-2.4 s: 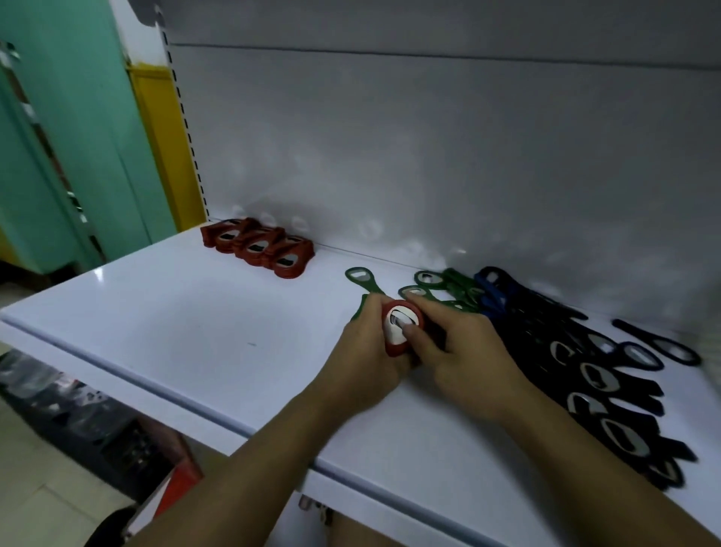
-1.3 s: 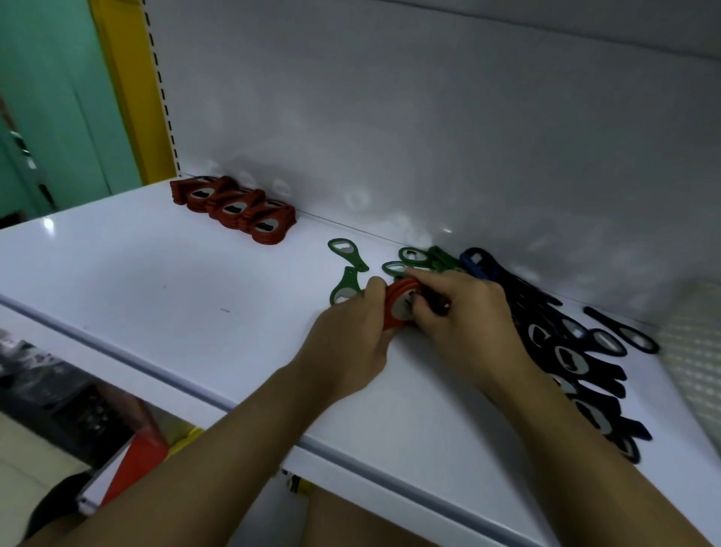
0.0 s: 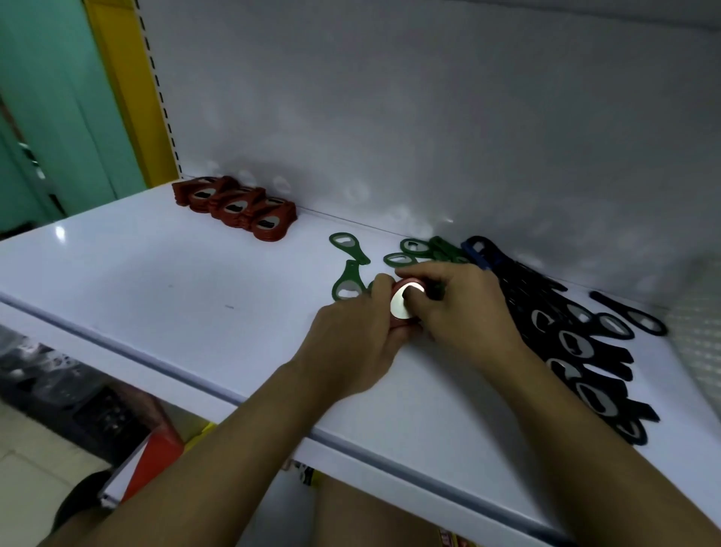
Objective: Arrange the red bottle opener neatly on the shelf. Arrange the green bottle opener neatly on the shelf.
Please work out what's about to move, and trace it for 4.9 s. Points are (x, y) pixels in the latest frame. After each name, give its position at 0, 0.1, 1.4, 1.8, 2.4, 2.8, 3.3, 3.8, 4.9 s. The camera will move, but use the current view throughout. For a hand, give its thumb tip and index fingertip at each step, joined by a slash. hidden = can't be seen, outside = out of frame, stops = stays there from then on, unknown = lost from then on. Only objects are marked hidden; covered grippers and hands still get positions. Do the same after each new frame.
red bottle opener stack: (403, 302) (401, 299) (382, 265) (351, 253) (315, 232) (300, 198) (309, 207) (294, 228) hidden
left hand: (416, 316)/(398, 287) (412, 313)/(394, 288) (377, 273)/(363, 277) (350, 250)/(345, 249) (306, 225)/(312, 226) (284, 204)/(288, 218) (273, 217)/(268, 185) (266, 226)/(278, 209) (349, 246)/(359, 224)
right hand: (412, 291)/(395, 267) (411, 289)/(393, 262) (420, 266)/(404, 247) (375, 272)/(376, 267) (318, 239)/(317, 247) (291, 198)/(289, 210) (305, 202)/(304, 211) (296, 223)/(293, 224) (406, 241)/(404, 225)

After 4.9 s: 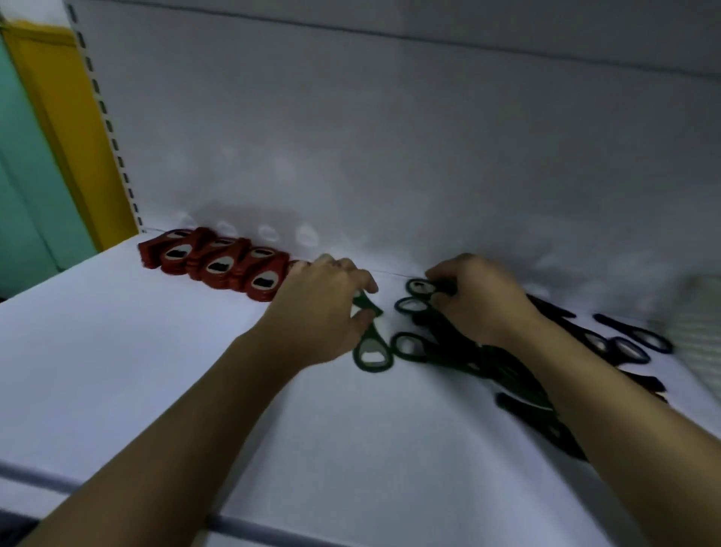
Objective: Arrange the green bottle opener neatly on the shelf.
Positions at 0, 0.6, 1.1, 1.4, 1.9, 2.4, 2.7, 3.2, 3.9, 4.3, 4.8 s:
green bottle opener: (366, 302) (369, 287) (386, 328) (387, 326) (380, 309) (351, 356) (354, 353) (318, 335) (372, 365) (376, 368) (384, 366)
green bottle opener: (372, 347) (372, 347) (372, 347) (372, 347) (372, 347) (369, 363) (357, 353) hidden hidden hidden hidden
green bottle opener: (426, 351) (426, 351) (426, 351) (426, 351) (426, 351) (411, 354) (401, 354) (402, 338) (402, 347) (385, 336) (380, 353)
left hand: (376, 305)/(380, 279) (393, 314)/(375, 303) (357, 319)/(379, 300) (393, 325)/(378, 304) (350, 318)/(365, 312) (379, 368)/(346, 348) (376, 354)/(342, 348) (341, 286)/(361, 304) (356, 293)/(421, 329) (353, 294)/(420, 328) (366, 290)/(418, 323)
right hand: (433, 291)/(423, 272) (441, 329)/(441, 306) (438, 326)/(438, 308) (446, 320)/(446, 308) (426, 317)/(419, 306) (412, 360)/(420, 362) (404, 356)/(393, 321) (402, 317)/(400, 317) (397, 311)/(402, 312) (398, 312)/(407, 313) (440, 376)/(423, 350)

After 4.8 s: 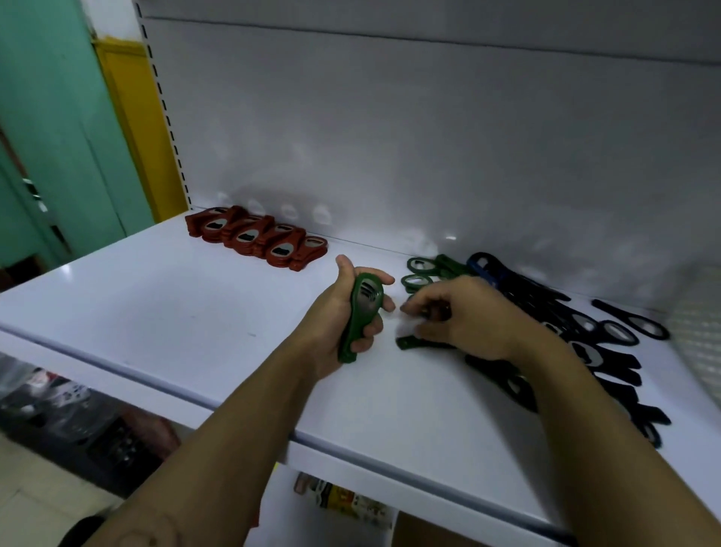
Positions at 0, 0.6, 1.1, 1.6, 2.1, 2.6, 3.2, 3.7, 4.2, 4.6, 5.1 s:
green bottle opener: (359, 316) (350, 319) (345, 316) (339, 313) (343, 322) (333, 323) (340, 321) (340, 330) (343, 328) (348, 320) (345, 307)
green bottle opener: (421, 342) (401, 326) (355, 289) (342, 312) (341, 321) (332, 320) (340, 319) hidden hidden hidden hidden
green bottle opener: hidden hidden hidden (418, 304) (406, 308) (396, 313) (394, 321) (345, 325) (346, 329) (351, 320) (347, 305)
left hand: (348, 252)/(393, 284) (340, 255)/(377, 288) (328, 257)/(376, 283) (321, 253)/(363, 277) (334, 244)/(370, 277) (321, 241)/(356, 289) (325, 248)/(358, 285) (332, 251)/(368, 291) (329, 243)/(375, 289) (339, 246)/(389, 285) (327, 243)/(373, 279)
right hand: (409, 330)/(399, 310) (405, 328)/(378, 322) (361, 313)/(375, 307) (380, 308)/(383, 305) (401, 309)/(404, 302) (395, 313)/(393, 310) (390, 292)/(392, 287) (348, 298)/(361, 297) (315, 385)/(326, 274) (334, 354)/(334, 268) (406, 270)/(412, 249)

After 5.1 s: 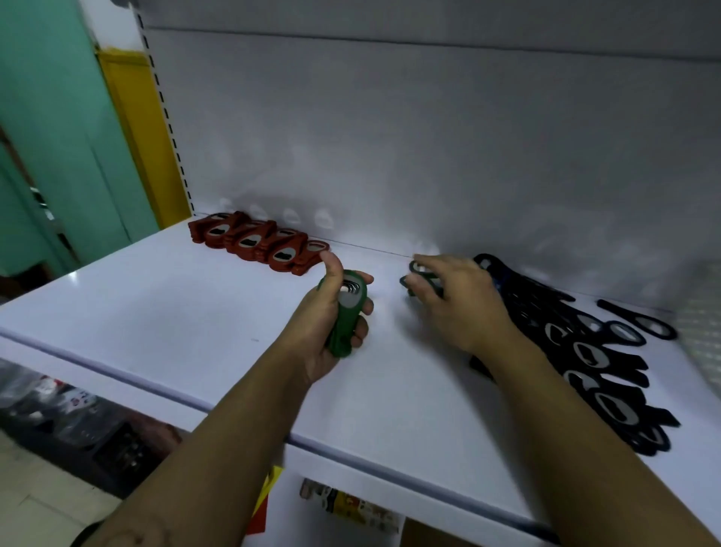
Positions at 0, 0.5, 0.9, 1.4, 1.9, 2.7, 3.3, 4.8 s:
green bottle opener: (347, 311) (340, 311) (331, 307) (333, 306) (349, 313) (351, 323) (321, 325) (182, 273)
green bottle opener: (348, 309) (341, 308) (331, 304) hidden hidden hidden hidden hidden
green bottle opener: (415, 282) (420, 286) (411, 267) (340, 303) (351, 312) hidden hidden hidden
left hand: (328, 248)/(374, 283) (324, 255)/(374, 286) (309, 245)/(363, 280) (303, 248)/(349, 280) (353, 261)/(382, 284) (386, 281)/(390, 309) (340, 303)/(337, 345) (162, 279)/(152, 271)
right hand: (407, 273)/(413, 252) (423, 290)/(430, 286) (421, 269)/(423, 273) (336, 307)/(346, 305) (326, 379)/(357, 242) (331, 363)/(347, 261) (309, 351)/(322, 273) (196, 281)/(201, 257)

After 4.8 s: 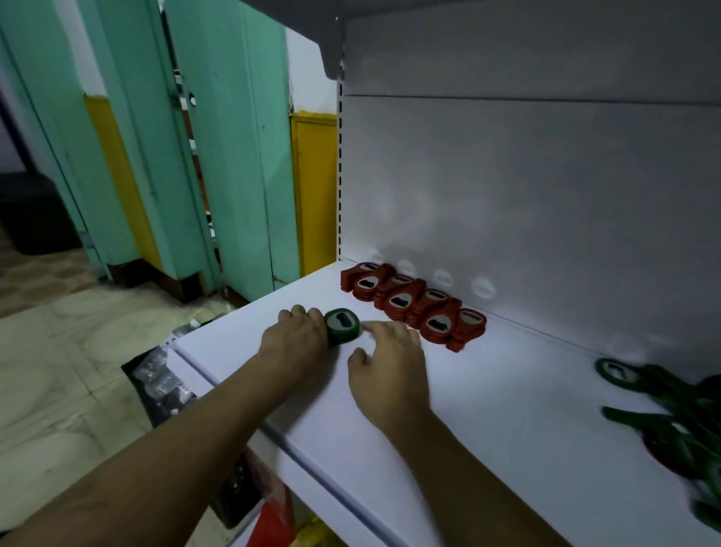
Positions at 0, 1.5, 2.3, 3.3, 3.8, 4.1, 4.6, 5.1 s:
green bottle opener: (338, 327) (329, 295) (329, 293) (324, 296) stops
green bottle opener: hidden hidden hidden hidden hidden outside (712, 477) (666, 429)
left hand: (320, 330)/(310, 319) (335, 294)/(318, 285) (337, 299)/(314, 283) (398, 338)/(383, 310) (662, 453)/(635, 398) (675, 469)/outside (712, 480)/(693, 449) (638, 398)/(640, 391)
right hand: (357, 343)/(362, 316) (334, 355)/(349, 337) (335, 350)/(349, 334) (407, 341)/(428, 301) (680, 454)/(685, 399) outside outside (687, 474)/(673, 421)

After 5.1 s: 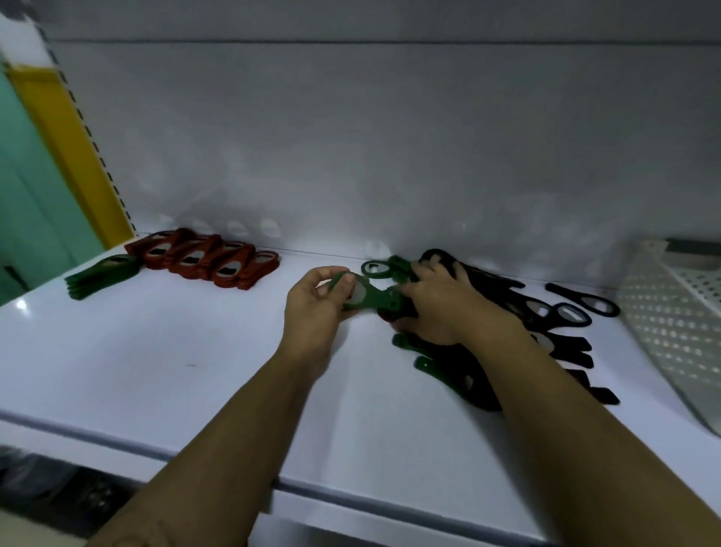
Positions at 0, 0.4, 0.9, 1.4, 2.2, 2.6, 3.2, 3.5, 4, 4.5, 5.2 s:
green bottle opener: (364, 293) (325, 297) (334, 295) (342, 306) (342, 305) (335, 303) (339, 316) (336, 314) (324, 305) (333, 307) (344, 308)
green bottle opener: hidden (391, 306) (400, 288) (356, 281) (344, 301) (336, 301) hidden hidden hidden hidden hidden
green bottle opener: hidden hidden (388, 319) (388, 319) (381, 316) (396, 280) (346, 306) (337, 310) (323, 303) hidden hidden
green bottle opener: (382, 296) (382, 296) (382, 296) (382, 296) (382, 296) (382, 296) (382, 296) (380, 297) (395, 285) (341, 302) (348, 306)
left hand: (349, 279)/(349, 273) (334, 273)/(338, 274) (325, 273)/(344, 277) (344, 278)/(358, 279) (344, 270)/(364, 265) (319, 267)/(352, 269) (352, 298)/(361, 281) (323, 267)/(360, 282) (293, 272)/(339, 285) (309, 273)/(348, 277) (324, 272)/(353, 266)
right hand: (391, 319)/(392, 289) (380, 306)/(387, 297) (390, 276)/(395, 279) (381, 280)/(382, 276) (393, 312)/(398, 304) (401, 283)/(401, 273) (414, 285)/(402, 274) (372, 299)/(363, 279) (396, 271)/(393, 266) (350, 318)/(334, 308) (401, 294)/(400, 279)

